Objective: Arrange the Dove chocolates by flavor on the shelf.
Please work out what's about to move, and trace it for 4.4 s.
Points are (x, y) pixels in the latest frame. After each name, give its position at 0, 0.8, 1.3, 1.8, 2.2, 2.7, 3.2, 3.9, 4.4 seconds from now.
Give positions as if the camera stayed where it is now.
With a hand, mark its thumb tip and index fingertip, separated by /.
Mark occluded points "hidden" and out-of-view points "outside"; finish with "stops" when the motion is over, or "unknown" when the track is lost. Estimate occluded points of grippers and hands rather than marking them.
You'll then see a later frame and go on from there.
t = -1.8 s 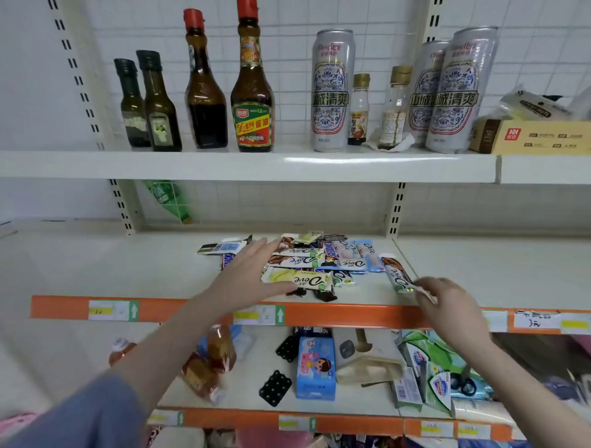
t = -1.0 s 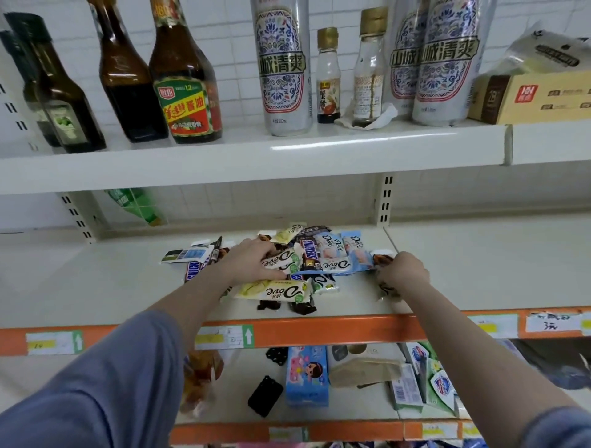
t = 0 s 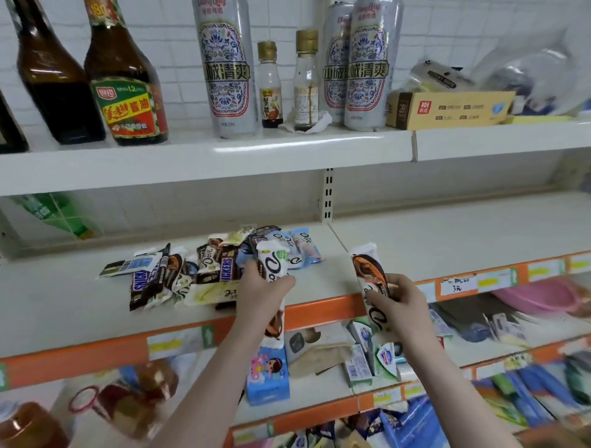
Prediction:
white and brown Dove bar: (373, 288) (413, 236) (402, 249) (397, 253) (371, 231) (344, 221) (356, 218) (360, 216) (360, 216)
white and brown Dove bar: (276, 286) (380, 242) (357, 238) (357, 242) (352, 247) (355, 250) (359, 241) (398, 231) (389, 228)
white and brown Dove bar: (271, 294) (371, 247) (348, 243) (346, 248) (341, 254) (340, 258) (340, 253) (359, 251) (356, 258)
left hand: (293, 275)/(279, 268) (408, 220)/(387, 222) (382, 217)/(367, 221) (376, 222)/(370, 225) (364, 228)/(359, 231) (363, 230)/(351, 234) (366, 228)/(355, 226) (386, 227)/(376, 224) (380, 228)/(371, 230)
right hand: (365, 290)/(371, 281) (434, 234)/(435, 227) (429, 244)/(449, 243) (430, 248)/(410, 238) (395, 228)/(391, 219) (365, 219)/(363, 216) (379, 215)/(381, 216) (414, 226)/(411, 223) (405, 235)/(395, 218)

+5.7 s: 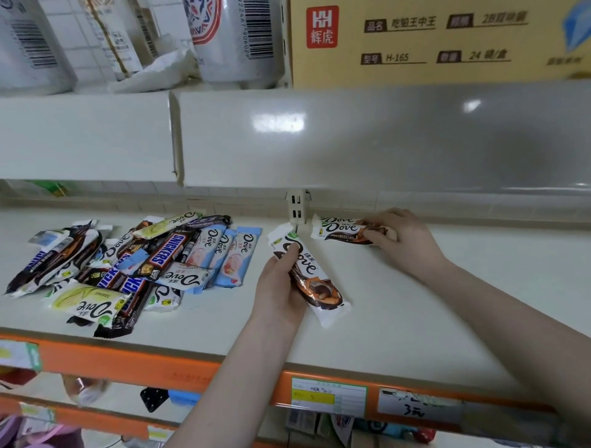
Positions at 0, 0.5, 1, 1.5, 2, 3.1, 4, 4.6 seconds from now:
white and brown Dove bar: (309, 274) (348, 274) (350, 269) (353, 241) stops
blue and pink Dove bar: (183, 277) (183, 277) (183, 277) (183, 277) (183, 277) (183, 277) (175, 281) (180, 295)
brown Snickers bar: (126, 303) (126, 303) (126, 303) (126, 303) (126, 303) (126, 303) (126, 303) (129, 316)
brown Snickers bar: (107, 280) (107, 280) (107, 280) (107, 280) (107, 280) (107, 280) (107, 280) (112, 261)
yellow Dove bar: (88, 303) (88, 303) (88, 303) (88, 303) (88, 303) (103, 307) (127, 266) (140, 272)
left hand: (304, 246)/(314, 243) (331, 265)/(323, 253) (334, 260)/(324, 250) (328, 246)/(331, 224) (313, 249)/(308, 221) (111, 330)/(119, 272) (144, 283)/(112, 264) (157, 299)/(128, 272)
right hand: (368, 232)/(365, 223) (383, 263)/(372, 257) (377, 286)/(373, 258) (373, 251)/(367, 229) (372, 254)/(373, 237) (171, 278)/(187, 263) (169, 292)/(199, 259) (170, 297)/(195, 263)

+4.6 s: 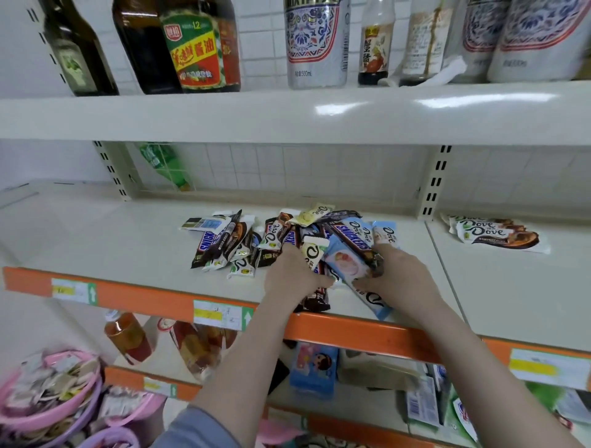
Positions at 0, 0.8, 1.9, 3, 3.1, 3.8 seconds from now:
blue and pink Dove bar: (356, 275) (428, 270) outside outside (590, 239) (586, 233)
brown Snickers bar: (316, 291) (344, 256) outside outside outside outside
brown Snickers bar: (294, 242) (328, 258) outside outside outside outside
yellow Dove bar: (312, 254) (323, 273) outside outside outside (586, 295)
left hand: (332, 278)/(295, 255) (363, 249)/(354, 243) outside outside outside outside
right hand: (352, 276)/(365, 248) (428, 281)/(433, 271) outside outside outside outside

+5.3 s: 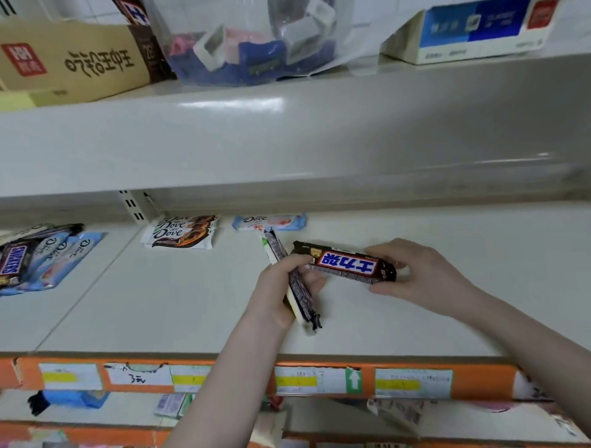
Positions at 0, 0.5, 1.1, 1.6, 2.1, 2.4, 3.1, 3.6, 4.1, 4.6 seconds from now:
brown Snickers bar: (345, 262) (330, 278) (350, 239) (337, 248) (336, 249) (359, 219) (349, 218) stops
brown Snickers bar: (295, 282) (294, 268) (292, 271) (280, 268) (279, 268) (276, 272) (274, 272) (279, 252) (303, 261) (321, 261)
yellow Dove bar: (286, 287) (287, 273) (284, 275) (274, 273) (274, 273) (268, 277) (262, 282) (265, 273) (274, 266) (286, 263)
left hand: (314, 260)/(316, 261) (317, 244)/(316, 248) (315, 258)/(302, 255) (301, 251)/(301, 255) (298, 246)/(299, 249) (289, 247)/(291, 251) (258, 235)/(277, 243) (258, 229)/(278, 219) (295, 244)/(295, 240) (319, 251)/(316, 242)
right hand: (368, 288)/(358, 250) (330, 275)/(325, 264) (351, 244)/(345, 240) (366, 261)/(363, 235) (357, 265)/(348, 241) (374, 227)/(372, 215) (365, 224)/(360, 208) (318, 265)/(312, 265) (322, 263)/(317, 253) (332, 216)/(330, 209)

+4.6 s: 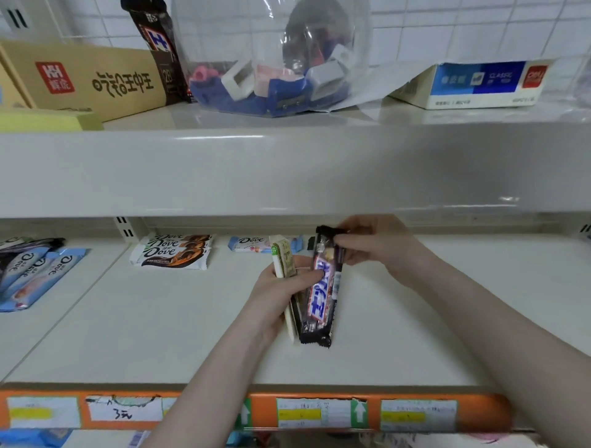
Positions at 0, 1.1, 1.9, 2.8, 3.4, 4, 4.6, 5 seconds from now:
brown Snickers bar: (323, 286) (353, 261) (347, 249) stops
yellow Dove bar: (287, 287) (290, 293) (290, 297) (342, 277) (467, 277) (443, 248) (435, 244) (441, 244)
left hand: (322, 276)/(318, 267) (306, 264)/(304, 270) (303, 264)/(300, 272) (328, 253)/(335, 251) (454, 270)/(449, 267) (393, 250)/(378, 230) (400, 258)/(376, 233) (396, 291)/(371, 268)
right hand: (335, 242)/(335, 234) (369, 270)/(356, 249) (360, 253)/(354, 242) (379, 292)/(372, 280) (483, 296)/(469, 261) (460, 257)/(450, 236) (455, 248)/(441, 238) (464, 282)/(455, 275)

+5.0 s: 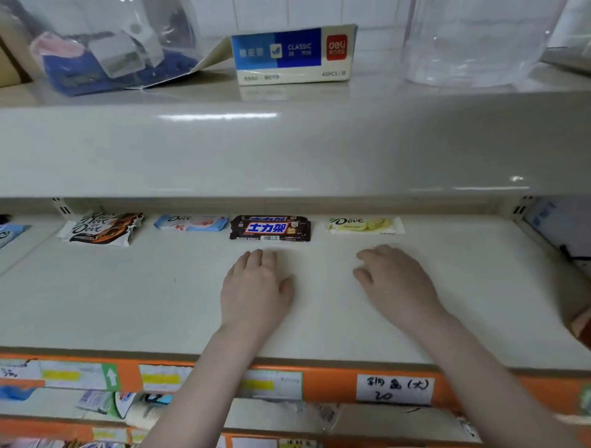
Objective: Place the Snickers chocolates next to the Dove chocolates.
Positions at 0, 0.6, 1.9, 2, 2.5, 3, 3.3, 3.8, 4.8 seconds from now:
blue and pink Dove bar: (10, 234) (10, 234) (23, 250) (21, 250) (6, 255) outside outside (49, 270) (195, 231)
bunch of Snickers bars: outside outside outside outside outside outside outside outside (64, 283)
left hand: (289, 271)/(273, 248) outside outside outside outside outside outside outside (90, 247)/(90, 256)
right hand: (358, 263)/(358, 256) (32, 348)/(69, 320) outside outside outside outside outside outside (179, 245)/(176, 220)

